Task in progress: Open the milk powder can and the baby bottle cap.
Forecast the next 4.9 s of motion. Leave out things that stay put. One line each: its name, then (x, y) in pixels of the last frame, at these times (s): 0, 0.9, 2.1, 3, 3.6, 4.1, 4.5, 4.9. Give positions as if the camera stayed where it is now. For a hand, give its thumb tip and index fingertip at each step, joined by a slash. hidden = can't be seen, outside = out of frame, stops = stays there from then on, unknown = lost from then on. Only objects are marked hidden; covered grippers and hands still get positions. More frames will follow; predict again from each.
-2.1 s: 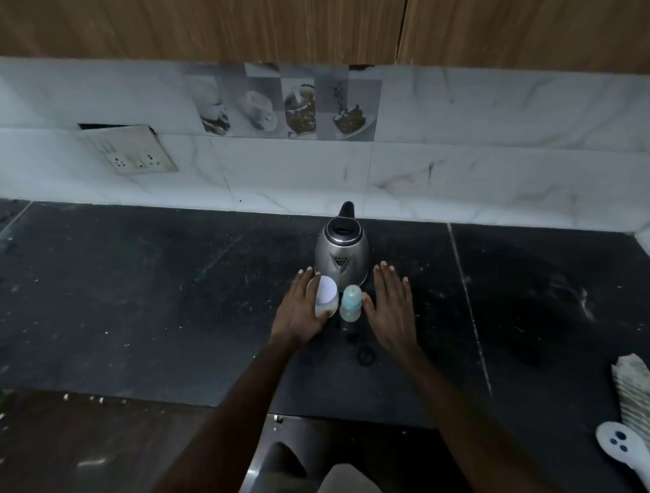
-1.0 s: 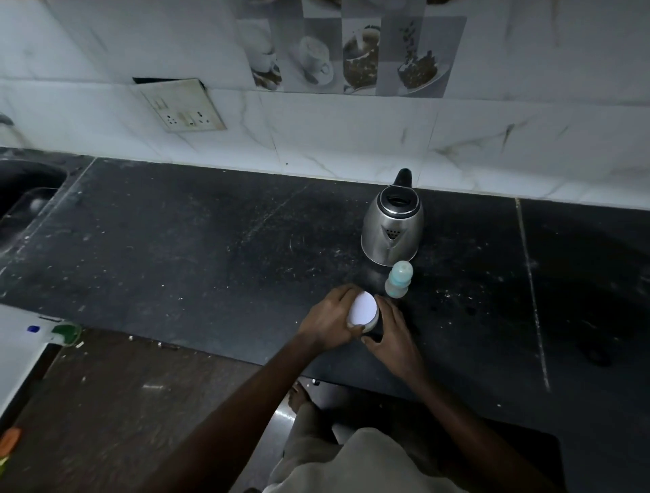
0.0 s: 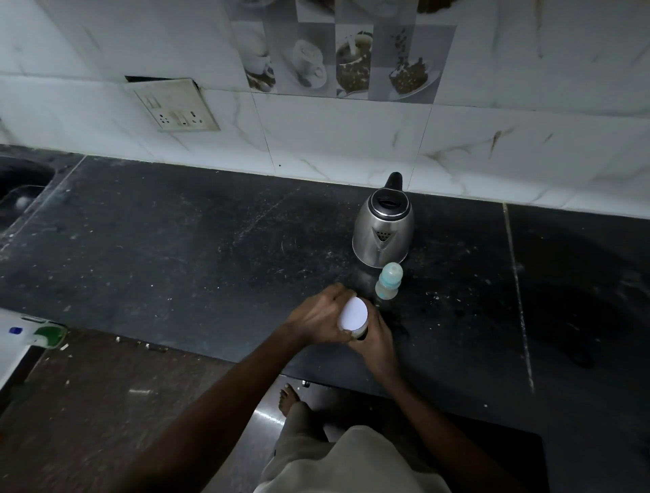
clear milk powder jar: (359, 330) hidden (346, 316) (352, 314) stops
round lavender jar lid: (352, 314) (351, 306) (307, 296) (309, 313) stops
small clear baby bottle: (386, 290) (386, 290) (386, 290) (383, 289) (392, 317) (393, 327) stops
blue bottle ring with nipple: (390, 281) (390, 281) (390, 281) (387, 278) (393, 312) (394, 321) stops
clear dome bottle cap: (393, 270) (393, 270) (393, 270) (391, 270) (394, 305) (395, 314) stops
left hand: (352, 337)/(352, 297) (371, 319)/(343, 310) (325, 304)/(296, 295) (354, 311)/(356, 271) (405, 324)/(388, 294) (396, 328)/(390, 305) (396, 334)/(391, 308) (398, 327)/(389, 306)
right hand: (338, 336)/(358, 301) (339, 314)/(344, 301) (325, 340)/(354, 309) (380, 287)/(395, 260) (395, 313)/(397, 301) (387, 329)/(397, 310) (401, 334)/(388, 305) (397, 333)/(385, 302)

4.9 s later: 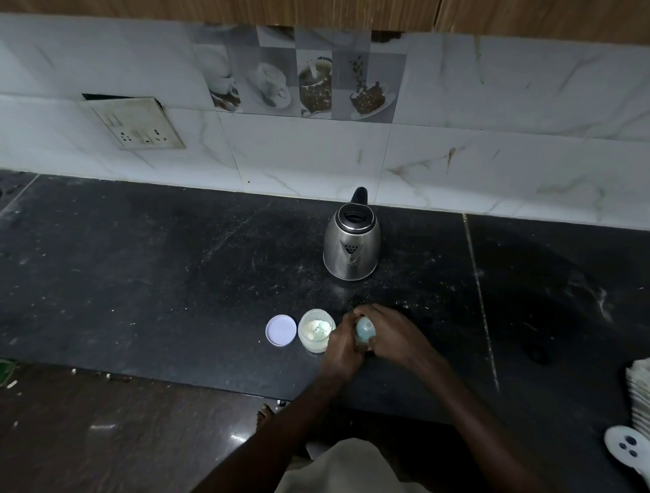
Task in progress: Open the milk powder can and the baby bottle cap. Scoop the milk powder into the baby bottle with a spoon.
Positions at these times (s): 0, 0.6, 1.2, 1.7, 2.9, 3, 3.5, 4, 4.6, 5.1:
blue bottle ring with nipple: (365, 333) (368, 320) (388, 332) (394, 330) (399, 329) (399, 330) (389, 331) (391, 351) (394, 339) (385, 345)
clear dome bottle cap: (366, 326) (381, 318) (401, 335) (404, 333) hidden hidden (420, 339) (411, 344) hidden hidden
left hand: (369, 338)/(360, 317) (369, 342)/(361, 316) (371, 346)/(360, 316) (396, 334)/(394, 309) (394, 327)/(398, 340) (399, 341)/(386, 336) (375, 310)/(397, 333) (374, 332)/(398, 356) (371, 344)/(395, 363) (351, 363)/(364, 366)
right hand: (368, 344)/(356, 314) (389, 330)/(370, 304) (394, 351)/(393, 321) (396, 346)/(397, 320) (411, 310)/(410, 323) (404, 316)/(407, 319) (415, 353)/(416, 332) (416, 361)/(415, 329) (396, 348)/(393, 330) (387, 369)/(390, 347)

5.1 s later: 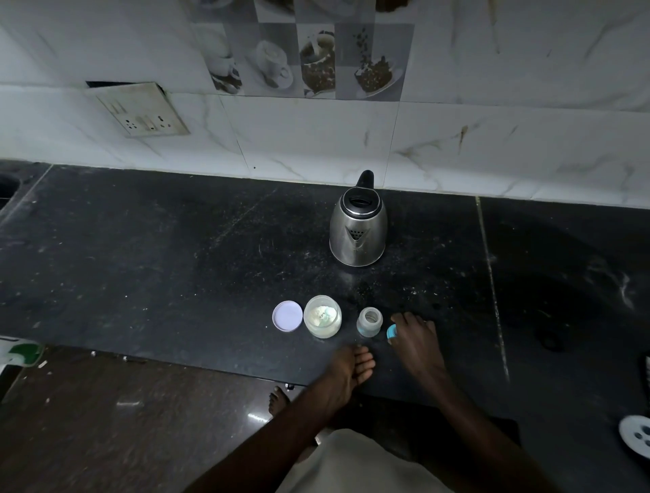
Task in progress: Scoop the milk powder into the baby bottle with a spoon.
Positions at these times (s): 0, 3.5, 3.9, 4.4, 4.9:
small pale green scoop: (325, 315) hidden (330, 323) stops

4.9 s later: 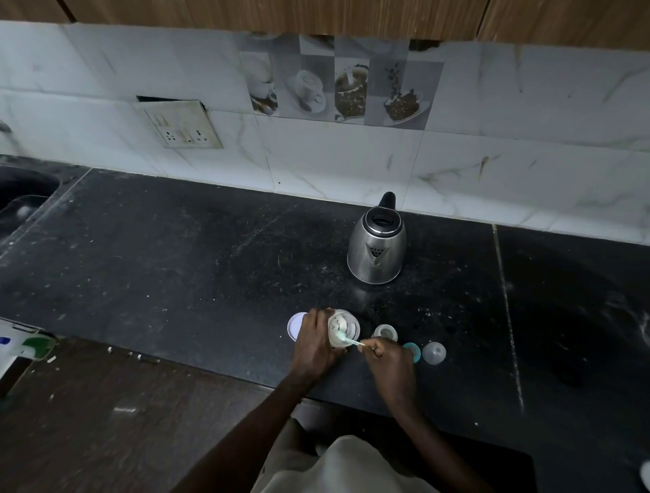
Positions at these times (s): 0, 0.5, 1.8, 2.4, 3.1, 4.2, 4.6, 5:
small pale green scoop: (349, 341) (353, 333) (400, 336) (397, 338) (395, 339) (359, 296) (331, 298) (342, 319)
left hand: (353, 345)/(335, 313) (349, 348)/(334, 314) (395, 344)/(377, 300) (395, 342)/(378, 304) (394, 347)/(381, 306) (392, 347)/(377, 318) (386, 336)/(379, 326) (376, 339)/(374, 330)
right hand: (362, 349)/(360, 347) (368, 340)/(369, 341) (416, 348)/(417, 347) (411, 352)/(412, 350) (414, 352)/(412, 353) (375, 299)/(374, 300) (351, 298)/(347, 297) (359, 306)/(356, 299)

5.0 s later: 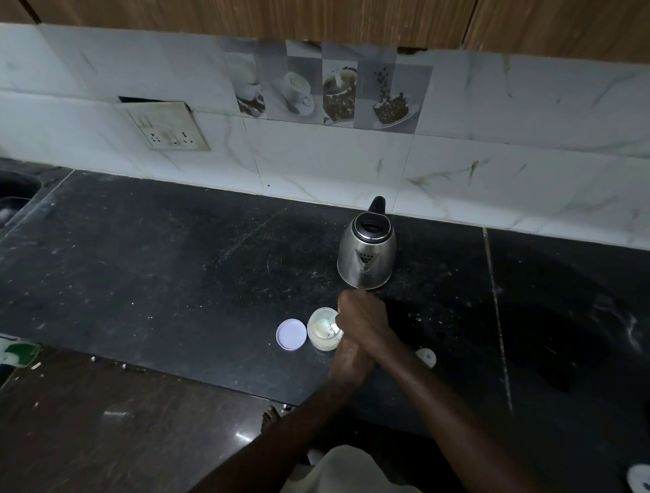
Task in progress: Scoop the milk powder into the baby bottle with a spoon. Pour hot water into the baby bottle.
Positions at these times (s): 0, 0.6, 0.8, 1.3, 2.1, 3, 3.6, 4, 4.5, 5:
steel electric kettle: (367, 249) (367, 249) (367, 249) (367, 249) (367, 249) (368, 251) (374, 258) (385, 269) (387, 282) (385, 285)
left hand: (365, 348)/(364, 337) (377, 352)/(370, 332) (380, 355)/(367, 324) (382, 353)/(371, 324) (370, 285)/(354, 268) (369, 226)/(364, 236) (381, 264)/(365, 251) (392, 278)/(371, 257) (395, 297)/(371, 267) (390, 307)/(369, 272)
right hand: (348, 314)/(345, 306) (356, 301)/(349, 301) (396, 314)/(389, 314) (404, 348)/(396, 346) (404, 251)/(397, 250) (372, 198)/(371, 216) (374, 213)/(374, 229) (389, 224)/(387, 238) (395, 237)/(392, 255) (390, 247)/(390, 262)

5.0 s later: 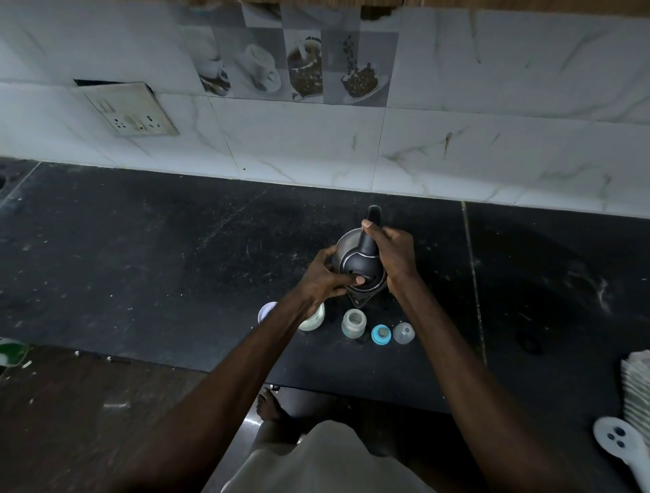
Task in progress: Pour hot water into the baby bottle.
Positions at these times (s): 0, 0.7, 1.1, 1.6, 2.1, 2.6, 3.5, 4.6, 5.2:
steel electric kettle: (361, 263) (356, 264) (358, 265) (360, 262) (360, 259) (360, 258) (361, 256) (353, 245) (351, 231)
left hand: (364, 284)/(344, 250) (359, 290)/(337, 253) (363, 292)/(340, 255) (363, 290)/(340, 253) (361, 287)/(340, 250) (364, 286)/(342, 249) (365, 285)/(341, 248) (356, 244)/(337, 234) (349, 221)/(341, 224)
right hand: (362, 224)/(363, 240) (357, 229)/(360, 245) (361, 232)/(361, 241) (362, 231)/(362, 241) (361, 229)/(364, 242) (362, 228)/(366, 238) (362, 226)/(363, 236) (352, 196)/(354, 214) (348, 178)/(352, 195)

